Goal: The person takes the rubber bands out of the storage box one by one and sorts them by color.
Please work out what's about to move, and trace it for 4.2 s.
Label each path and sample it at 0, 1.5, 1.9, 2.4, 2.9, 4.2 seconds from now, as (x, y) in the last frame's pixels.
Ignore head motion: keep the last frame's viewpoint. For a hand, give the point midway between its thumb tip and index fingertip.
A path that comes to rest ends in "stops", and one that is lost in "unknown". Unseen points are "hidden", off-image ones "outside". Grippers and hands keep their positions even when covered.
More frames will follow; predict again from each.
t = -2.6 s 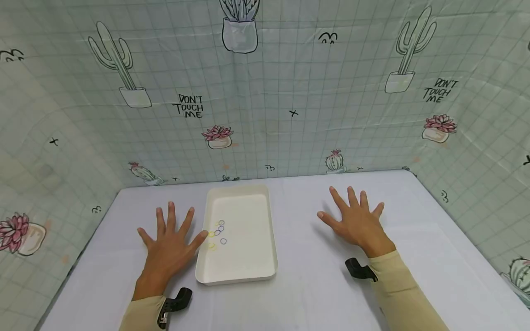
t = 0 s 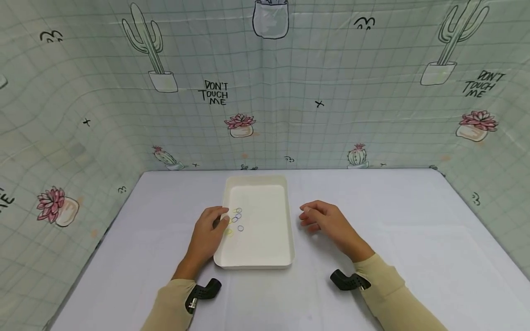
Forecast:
right hand: (303, 209) (262, 195) (248, 208) (244, 213) (246, 217) (243, 221)

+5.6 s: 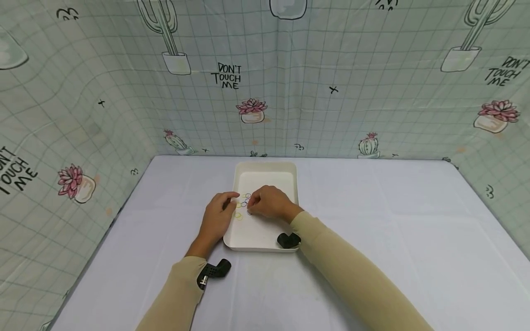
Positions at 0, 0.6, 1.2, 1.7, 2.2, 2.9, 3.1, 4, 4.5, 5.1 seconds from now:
small blue rubber band: hidden hidden (251, 201) (259, 197) (268, 195) (288, 193) (298, 189) (324, 190) (321, 191) (318, 195)
right hand: (252, 210) (255, 208) (256, 202) (261, 194) (270, 193) (290, 191) (300, 186) (325, 185) (323, 189) (318, 192)

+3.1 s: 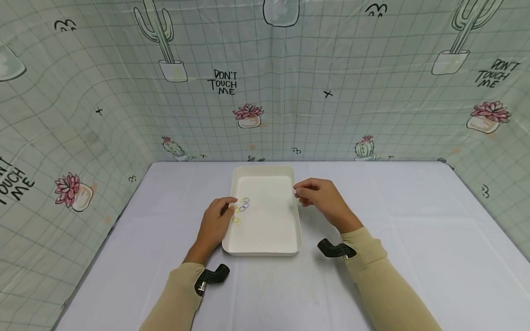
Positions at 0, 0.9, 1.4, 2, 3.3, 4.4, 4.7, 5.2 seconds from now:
small blue rubber band: (296, 193) (321, 193) (319, 195) (315, 198) stops
right hand: (297, 189) (322, 188) (320, 192) (316, 196) (323, 190) (288, 179) (272, 180) (256, 186)

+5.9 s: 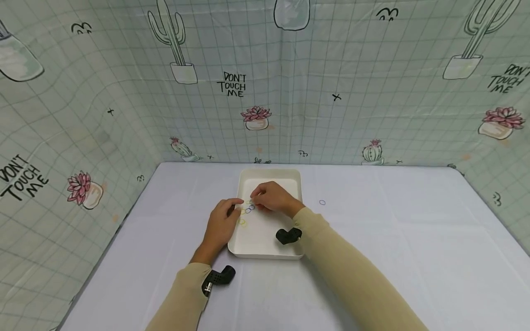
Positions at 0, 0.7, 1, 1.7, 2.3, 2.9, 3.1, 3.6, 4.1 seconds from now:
small blue rubber band: (248, 211) (248, 211) (247, 210) (255, 205) (262, 199) (279, 195) (282, 195) (296, 194) (305, 197)
right hand: (255, 199) (252, 207) (252, 209) (252, 207) (264, 195) (280, 189) (284, 189) (296, 191) (305, 192)

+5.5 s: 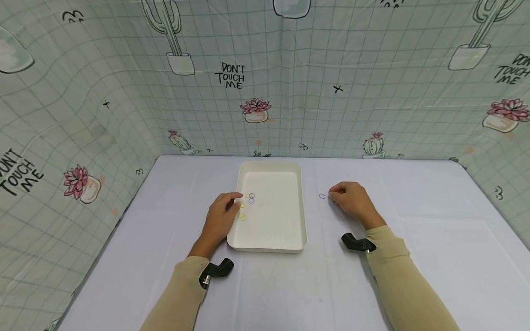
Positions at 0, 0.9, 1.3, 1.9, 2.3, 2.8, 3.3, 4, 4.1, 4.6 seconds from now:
right hand: (332, 193) (336, 193) (340, 191) (328, 187) (313, 189) (296, 180) (280, 182) (264, 185) (262, 185) (259, 189)

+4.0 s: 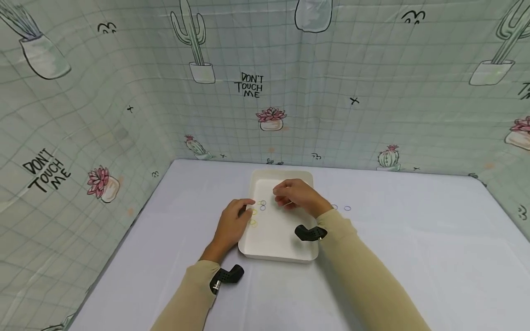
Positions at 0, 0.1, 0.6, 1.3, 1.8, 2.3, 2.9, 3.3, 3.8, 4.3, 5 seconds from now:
small blue rubber band: (263, 208) (263, 208) (263, 208) (263, 208) (263, 208) (263, 208) (264, 209) (264, 208) (272, 201) (283, 199) (297, 203)
right hand: (276, 193) (274, 193) (271, 197) (267, 202) (268, 203) (270, 201) (267, 207) (268, 206) (277, 200) (286, 197) (298, 200)

